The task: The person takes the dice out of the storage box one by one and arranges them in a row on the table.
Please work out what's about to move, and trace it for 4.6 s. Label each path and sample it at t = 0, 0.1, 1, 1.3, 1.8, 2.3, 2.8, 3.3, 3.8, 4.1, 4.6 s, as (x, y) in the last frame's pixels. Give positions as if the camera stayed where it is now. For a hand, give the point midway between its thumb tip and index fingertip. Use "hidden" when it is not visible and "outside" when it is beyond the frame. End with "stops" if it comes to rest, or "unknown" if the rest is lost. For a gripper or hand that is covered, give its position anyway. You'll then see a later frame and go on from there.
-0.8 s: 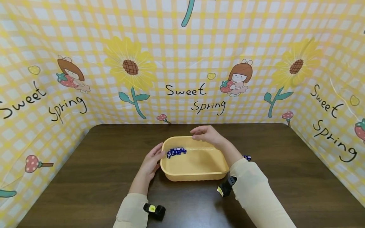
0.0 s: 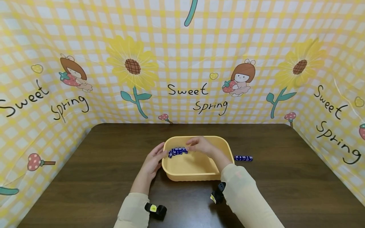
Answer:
blue die with white pips: (186, 152) (186, 152) (186, 152) (186, 152) (186, 151) (187, 151) (187, 149) (184, 147) (186, 139) (191, 136) (209, 130)
right hand: (180, 146) (181, 147) (180, 151) (180, 151) (181, 152) (181, 152) (181, 150) (178, 147) (180, 140) (185, 137) (202, 131)

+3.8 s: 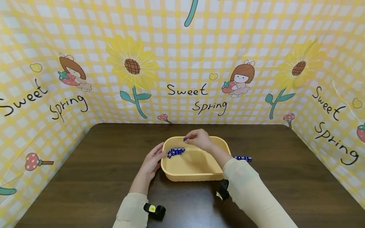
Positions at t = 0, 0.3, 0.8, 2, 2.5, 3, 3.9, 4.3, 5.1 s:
blue die with white pips: (185, 139) (190, 137) (208, 130) (242, 135) (251, 143) (254, 152) (255, 157) stops
right hand: (180, 140) (185, 137) (202, 131) (234, 135) (243, 143) (248, 152) (248, 157) stops

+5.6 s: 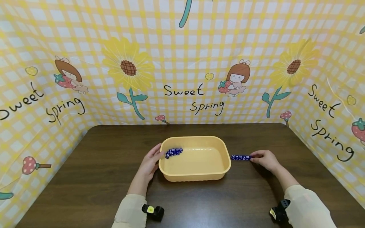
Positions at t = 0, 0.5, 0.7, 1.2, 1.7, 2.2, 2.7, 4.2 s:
right hand: (243, 157) (245, 155) (246, 153) (248, 141) (242, 128) (236, 118) (227, 114) (174, 140)

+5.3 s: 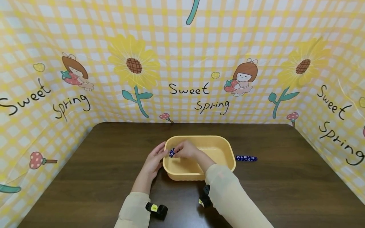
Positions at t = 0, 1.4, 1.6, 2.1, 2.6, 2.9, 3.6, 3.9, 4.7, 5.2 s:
blue die with white pips: (171, 156) (172, 156) (172, 156) (172, 156) (173, 154) (177, 150) (187, 137) (189, 133) (215, 124) (233, 126)
right hand: (168, 154) (166, 156) (167, 156) (167, 157) (168, 155) (172, 150) (181, 137) (184, 133) (209, 125) (227, 126)

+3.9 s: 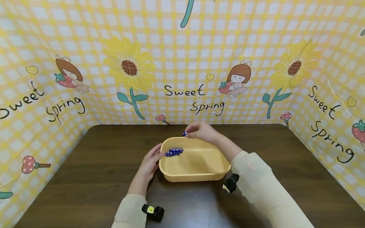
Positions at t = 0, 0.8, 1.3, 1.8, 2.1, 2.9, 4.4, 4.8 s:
blue die with white pips: (185, 134) (210, 125) (228, 126) (241, 134) (249, 140) (258, 153) (256, 158) (255, 158)
right hand: (180, 134) (204, 126) (222, 127) (236, 134) (243, 140) (251, 153) (248, 157) (248, 158)

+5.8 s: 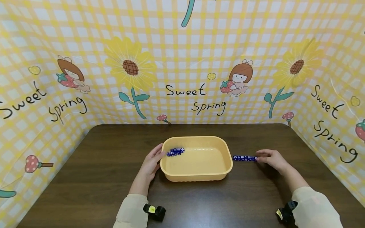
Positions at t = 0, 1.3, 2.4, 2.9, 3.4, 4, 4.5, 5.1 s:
right hand: (249, 155) (245, 113) (193, 120) (182, 132) (177, 142) (177, 149) (177, 150) (176, 153)

